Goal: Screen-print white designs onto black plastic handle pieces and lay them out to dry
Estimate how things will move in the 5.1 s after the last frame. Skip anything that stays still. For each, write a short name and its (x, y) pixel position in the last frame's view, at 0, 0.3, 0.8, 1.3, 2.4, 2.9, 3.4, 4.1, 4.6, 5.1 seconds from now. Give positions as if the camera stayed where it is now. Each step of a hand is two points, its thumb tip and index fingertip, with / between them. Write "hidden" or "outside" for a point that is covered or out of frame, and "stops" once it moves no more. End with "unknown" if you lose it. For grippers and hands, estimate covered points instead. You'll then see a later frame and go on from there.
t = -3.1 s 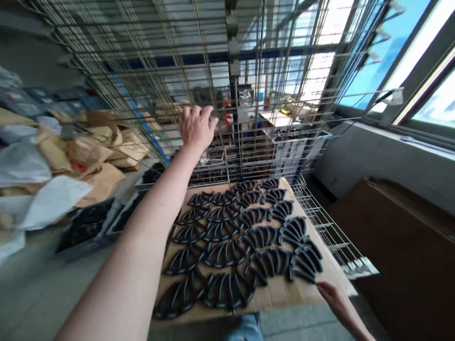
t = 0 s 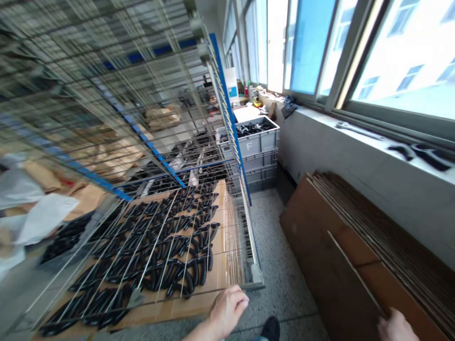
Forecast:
bare flattened cardboard sheet: (345, 279) (357, 315) (339, 315) hidden hidden hidden hidden hidden hidden hidden
left hand: (244, 302)/(248, 308) (243, 302)/(246, 312) (245, 312)/(248, 322) outside unknown
right hand: (380, 315)/(372, 307) (372, 330)/(364, 317) (361, 323)/(364, 323) unknown

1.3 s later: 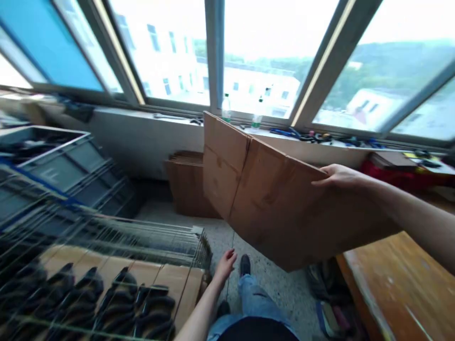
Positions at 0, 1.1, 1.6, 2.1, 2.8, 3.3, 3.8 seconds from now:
bare flattened cardboard sheet: (284, 204) hidden (353, 245) (353, 245) hidden hidden hidden

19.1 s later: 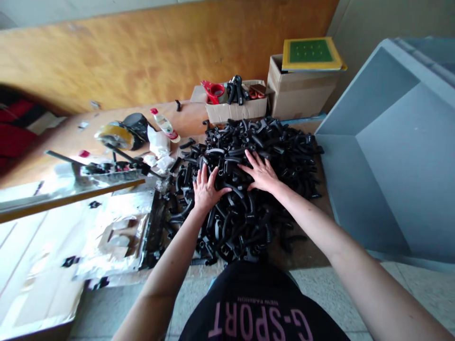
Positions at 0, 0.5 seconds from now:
left hand: (230, 189)/(216, 169) (225, 268)/(219, 249)
right hand: (250, 185)/(239, 166) (263, 261)/(251, 256)

